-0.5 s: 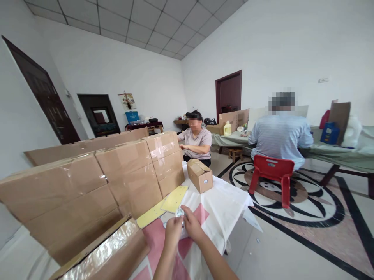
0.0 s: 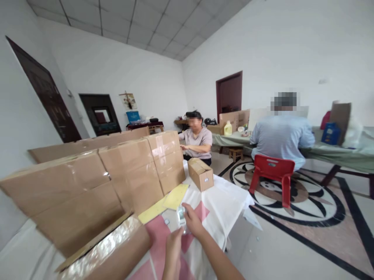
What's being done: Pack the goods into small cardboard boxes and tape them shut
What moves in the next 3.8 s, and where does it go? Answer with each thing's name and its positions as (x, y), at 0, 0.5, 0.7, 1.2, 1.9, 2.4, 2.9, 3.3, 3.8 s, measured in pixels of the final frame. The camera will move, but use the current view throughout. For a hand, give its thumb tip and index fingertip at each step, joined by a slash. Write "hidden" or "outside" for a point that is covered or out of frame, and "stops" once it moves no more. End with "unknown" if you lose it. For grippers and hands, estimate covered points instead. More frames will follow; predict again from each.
taped brown cardboard box: (110, 253) (110, 253) (110, 253) (110, 253) (110, 253) (110, 253) (110, 253) (110, 253) (103, 259)
right hand: (183, 214)/(180, 206) (184, 214)/(181, 206) (185, 214)/(181, 206) (183, 213)/(180, 206) (182, 213)/(180, 206) (182, 220)/(179, 221) (160, 246)/(157, 250) (142, 241)/(142, 247) (107, 234)/(107, 239)

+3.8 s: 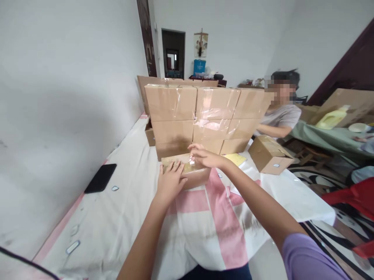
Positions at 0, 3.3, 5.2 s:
taped brown cardboard box: (186, 171) (263, 138) (263, 138)
red snack bag: hidden (139, 135) (192, 192)
left hand: (184, 177)/(185, 164) (123, 152)/(114, 148) unknown
right hand: (193, 159)/(192, 161) (180, 158)/(178, 151) (148, 185)/(148, 178)

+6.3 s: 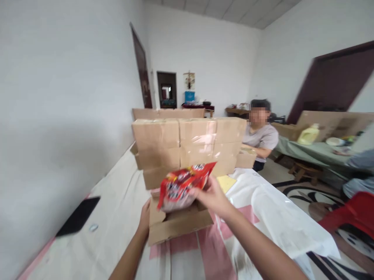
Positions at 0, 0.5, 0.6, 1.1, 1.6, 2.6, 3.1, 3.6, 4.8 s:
long brown cardboard box: hidden (185, 208) (182, 211) (181, 202) (180, 204) (179, 203) (181, 212) (181, 207) (182, 211)
red snack bag: (184, 187) (178, 179) (183, 176) (169, 195) (168, 211) (163, 195) (163, 195) hidden hidden
right hand: (187, 192)/(187, 178) (182, 187)/(182, 184) (184, 186)/(183, 181) (180, 196)/(178, 192) (173, 214)/(170, 213) (201, 180)/(199, 174) (208, 199)/(202, 195) (204, 204)/(211, 189) (237, 210)/(236, 204)

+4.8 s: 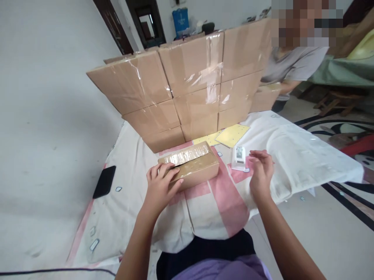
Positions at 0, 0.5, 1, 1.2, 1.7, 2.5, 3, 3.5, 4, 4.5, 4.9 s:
left hand: (180, 178)/(178, 170) (246, 174)/(241, 163) (245, 160)/(242, 161) (246, 158)/(242, 160) (245, 164)/(240, 167) (237, 172)/(239, 173) (224, 180)/(225, 179) (179, 163)/(182, 155) (188, 175)/(182, 159) (191, 175)/(188, 158) (190, 173)/(193, 160)
right hand: (253, 157)/(252, 151) (246, 147)/(242, 145) (249, 146)/(242, 146) (248, 147)/(242, 147) (247, 146)/(242, 147) (267, 139)/(262, 136) (228, 178)/(228, 181) (215, 156)/(215, 162) (187, 155)/(188, 157) (187, 156)/(187, 153) (189, 158)/(189, 149)

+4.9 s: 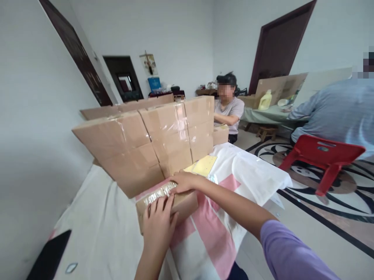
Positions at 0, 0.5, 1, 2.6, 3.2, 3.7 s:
long brown cardboard box: (168, 205) (172, 205) (178, 211) (218, 148) stops
left hand: (170, 212)/(172, 197) (177, 216)/(175, 199) (166, 231)/(169, 216) unknown
right hand: (168, 195)/(168, 186) (178, 183)/(174, 178) (198, 238)/(199, 200) (96, 177)/(111, 167) unknown

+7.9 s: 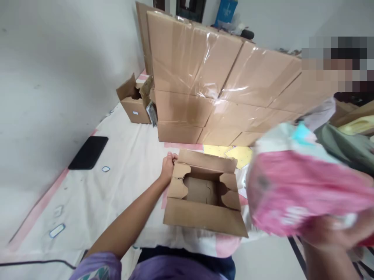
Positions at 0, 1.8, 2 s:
squarish brown cardboard box: (205, 194) (197, 177) (201, 181)
pink and white soft pack: (304, 183) (196, 186) (209, 193)
left hand: (170, 149)/(180, 161) (170, 152)/(184, 157) (180, 166)/(181, 159)
right hand: (275, 204)/(266, 190) (196, 188)/(202, 193) (225, 185)/(221, 192)

